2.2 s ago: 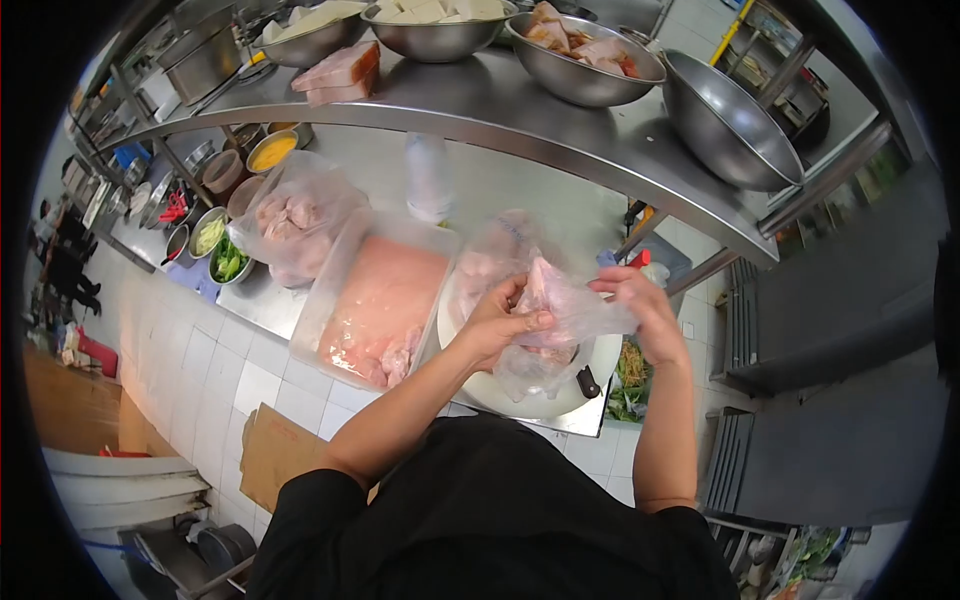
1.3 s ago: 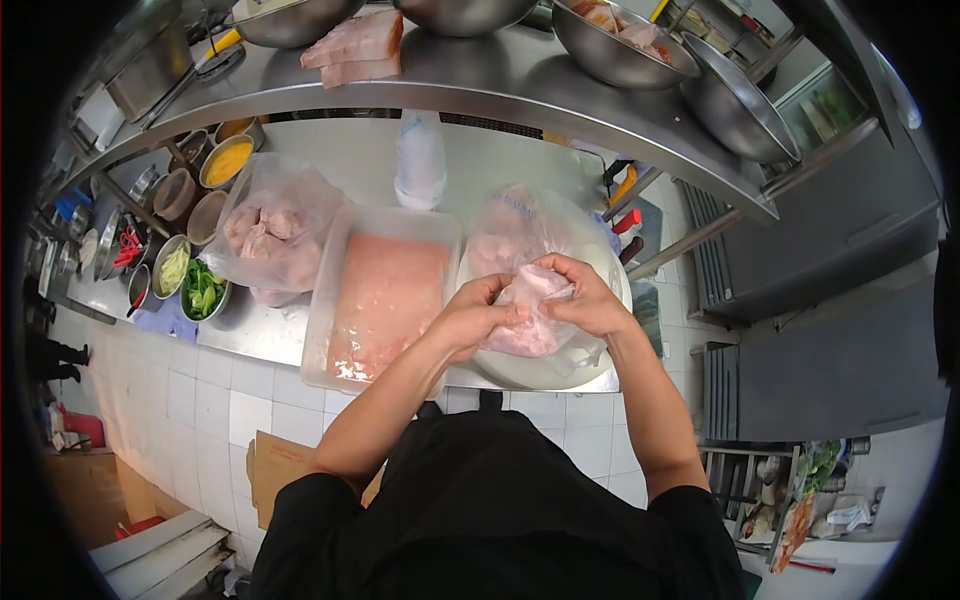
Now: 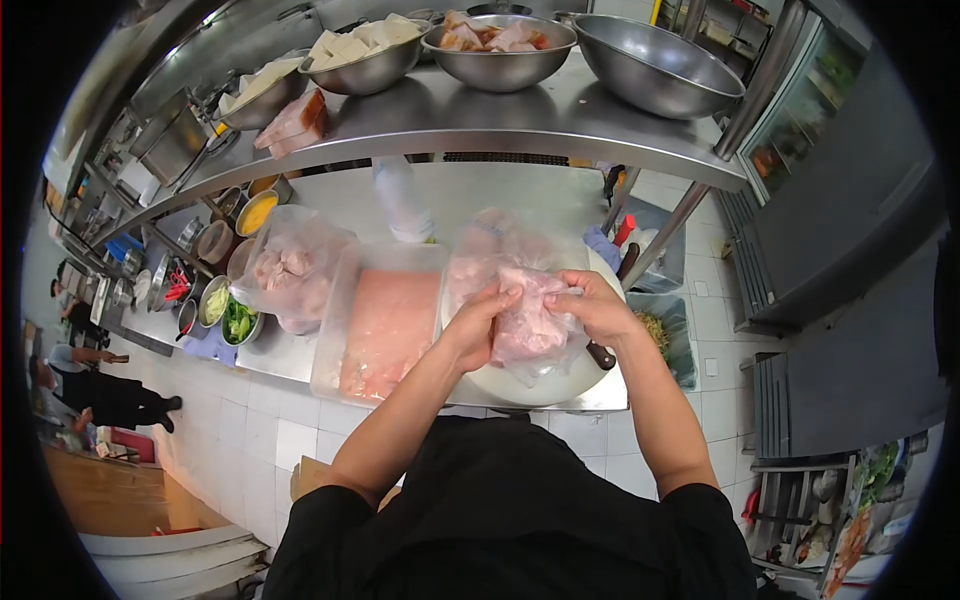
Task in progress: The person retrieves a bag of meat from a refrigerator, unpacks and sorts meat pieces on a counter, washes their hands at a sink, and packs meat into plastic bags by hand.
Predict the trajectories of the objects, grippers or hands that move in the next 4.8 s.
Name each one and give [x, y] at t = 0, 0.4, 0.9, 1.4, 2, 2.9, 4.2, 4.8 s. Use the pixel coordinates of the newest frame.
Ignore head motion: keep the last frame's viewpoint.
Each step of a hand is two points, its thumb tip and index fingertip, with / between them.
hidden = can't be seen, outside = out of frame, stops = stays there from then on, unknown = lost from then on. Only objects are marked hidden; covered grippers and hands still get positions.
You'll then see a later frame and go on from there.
small clear bag of raw meat: [533, 319] [515, 319] [507, 322] [513, 317] [520, 313] [526, 314] [528, 321] [522, 303]
raw meat piece: hidden hidden hidden hidden hidden [363, 378] [538, 298] [545, 285]
left hand: [519, 284]/[528, 276] [512, 293]/[517, 280] [491, 311]/[503, 297] [481, 299]/[497, 283] [479, 318]/[471, 271] [306, 331]/[307, 325] [546, 266]/[550, 266] [554, 238]/[559, 243]
right hand: [548, 300]/[538, 285] [530, 308]/[524, 267] [511, 312]/[509, 278] [513, 303]/[515, 270] [541, 282]/[537, 276] [385, 383]/[380, 363] [546, 304]/[547, 295] [544, 274]/[547, 281]

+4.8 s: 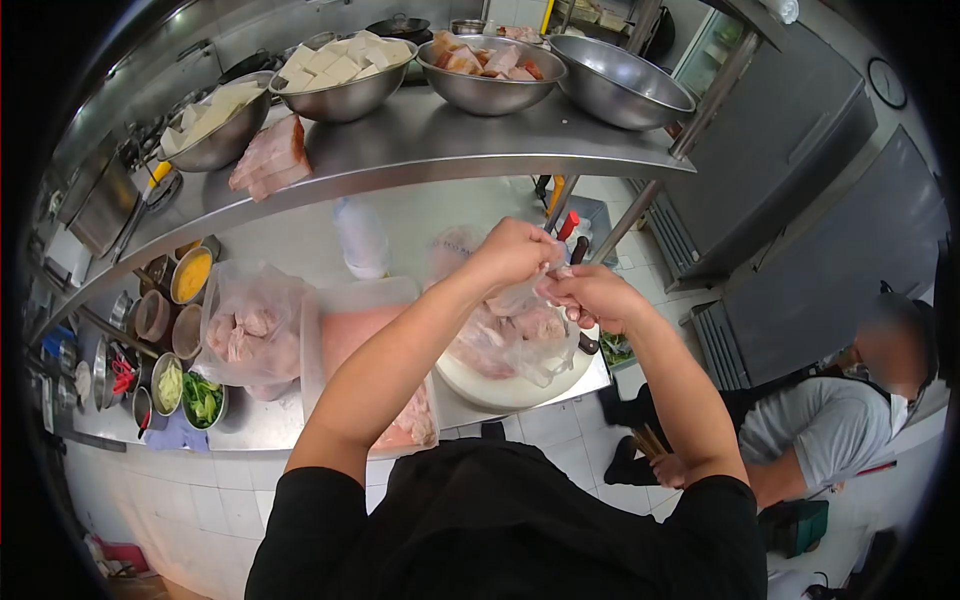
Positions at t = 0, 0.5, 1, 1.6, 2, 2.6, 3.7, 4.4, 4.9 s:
small clear bag of raw meat: [535, 312] [529, 312] [517, 282] [526, 251] [507, 287] [513, 290] [540, 309] [532, 351] [511, 323]
left hand: [557, 248]/[558, 251] [555, 239]/[553, 243] [549, 218]/[551, 221] [510, 215]/[514, 206] [527, 235]/[523, 239] [519, 297]/[505, 275] [554, 275]/[547, 265] [560, 311]/[551, 305] [494, 285]/[497, 278]
right hand: [552, 282]/[552, 287] [543, 272]/[539, 277] [544, 262]/[550, 255] [571, 208]/[571, 209] [541, 255]/[539, 217] [505, 265]/[502, 262] [583, 283]/[592, 299] [567, 282]/[580, 278] [502, 283]/[504, 292]

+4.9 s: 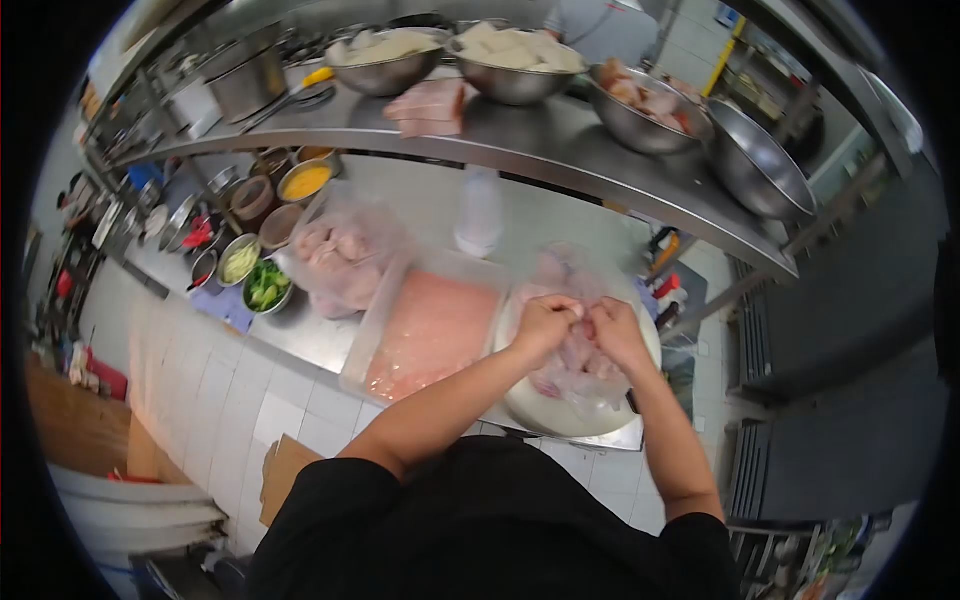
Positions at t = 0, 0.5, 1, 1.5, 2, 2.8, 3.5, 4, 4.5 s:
small clear bag of raw meat: [581, 348] [581, 352] [578, 351] [585, 358] [579, 361] [578, 326] [336, 225] hidden hidden
left hand: [581, 306]/[585, 302] [583, 310]/[588, 308] [572, 308]/[577, 310] [583, 308]/[580, 319] [582, 308]/[578, 323] [565, 318]/[563, 290] [279, 271]/[282, 263] [267, 268]/[275, 245] [279, 276]/[281, 252]
right hand: [589, 307]/[586, 316] [586, 311]/[592, 306] [581, 317]/[590, 308] [585, 322]/[586, 313] [587, 325]/[589, 318] [603, 319]/[606, 315] [340, 205]/[349, 191] [395, 170]/[405, 165] [322, 238]/[315, 217]

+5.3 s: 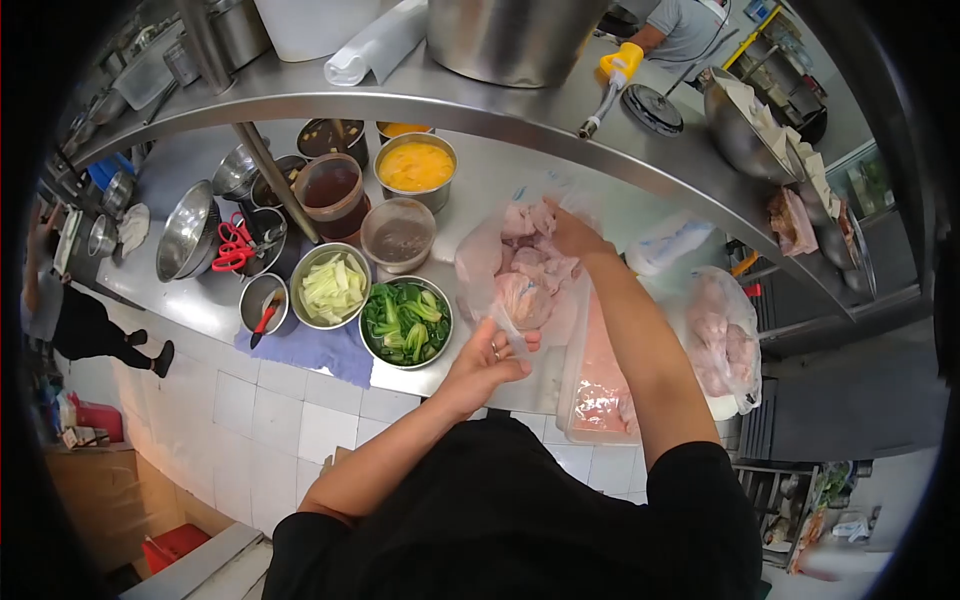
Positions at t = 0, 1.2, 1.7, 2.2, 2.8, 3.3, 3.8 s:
small clear plastic bag: hidden hidden hidden [691, 346] [647, 401] [648, 393] [673, 396]
handful of raw meat scraps: hidden [628, 405] [628, 405] [628, 405] [620, 399] [627, 405] [704, 400]
left hand: [524, 364]/[522, 314] [568, 373]/[572, 356] [595, 405]/[596, 392] [696, 368]/[734, 348] [633, 388]/[636, 368] [636, 380]/[633, 363] [663, 377]/[661, 366]
right hand: [548, 234]/[542, 194] [724, 210]/[738, 204] [724, 214]/[731, 212] [728, 312]/[716, 306] [624, 399]/[625, 375] [626, 401]/[625, 387] [714, 388]/[695, 380]

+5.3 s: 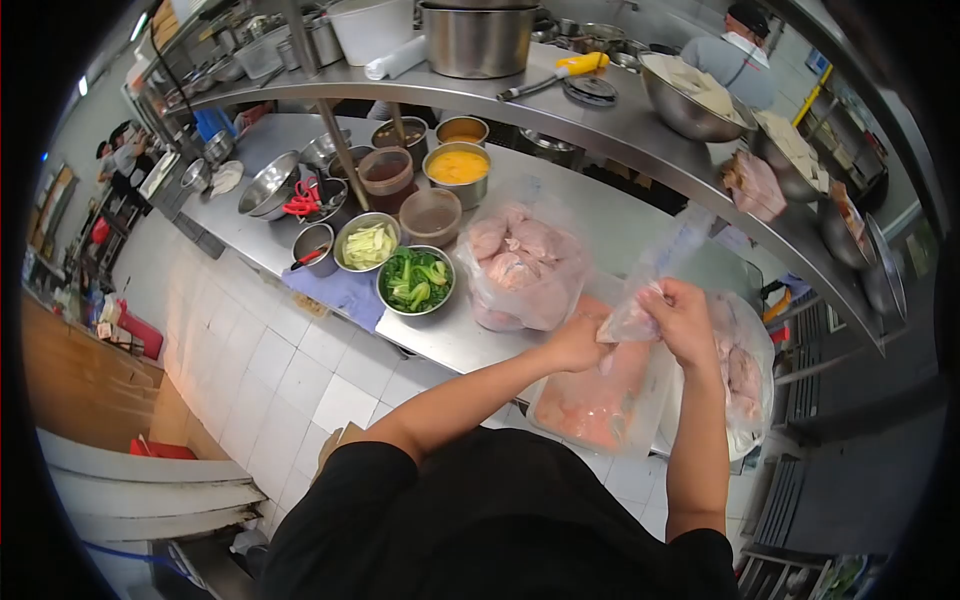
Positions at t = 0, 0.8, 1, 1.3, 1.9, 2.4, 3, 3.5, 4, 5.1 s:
translucent rectangular plastic tub: [603, 382] [603, 382] [603, 382] [603, 382] [603, 382] [603, 382] [603, 382] [603, 382] [603, 382] outside
small clear plastic bag: [630, 321] [602, 377] [615, 366] [645, 363] [655, 358] [591, 361] [602, 359] [567, 280] hidden hidden
left hand: [618, 341]/[616, 318] [605, 374]/[593, 372] [604, 363]/[598, 352] [615, 340]/[612, 331] [638, 383]/[647, 368] [590, 337]/[601, 337] [609, 335]/[618, 340] [563, 259]/[563, 250] [476, 224]/[464, 183] outside
right hand: [639, 299]/[642, 305] [627, 364]/[619, 339] [636, 363]/[632, 358] [652, 370]/[641, 368] [655, 347]/[649, 349] [591, 350]/[596, 338] [611, 341]/[620, 329] [579, 268]/[576, 258] [607, 300]/[612, 295] outside

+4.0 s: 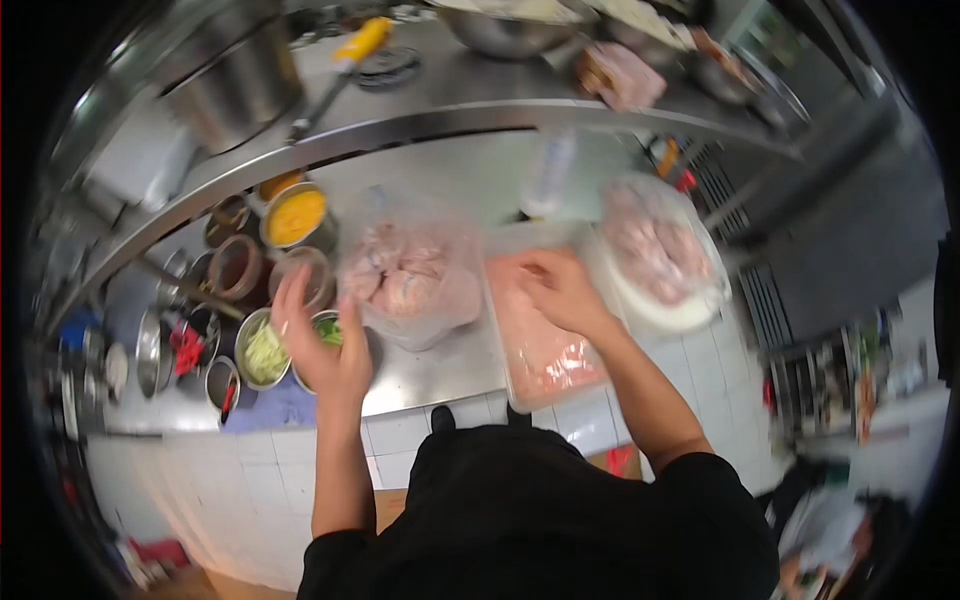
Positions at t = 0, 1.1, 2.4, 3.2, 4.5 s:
translucent rectangular plastic tub: [552, 315] outside outside outside outside
left hand: [348, 295]/[308, 263] outside/[639, 596] outside outside outside
right hand: [521, 273]/[521, 262] outside outside outside outside

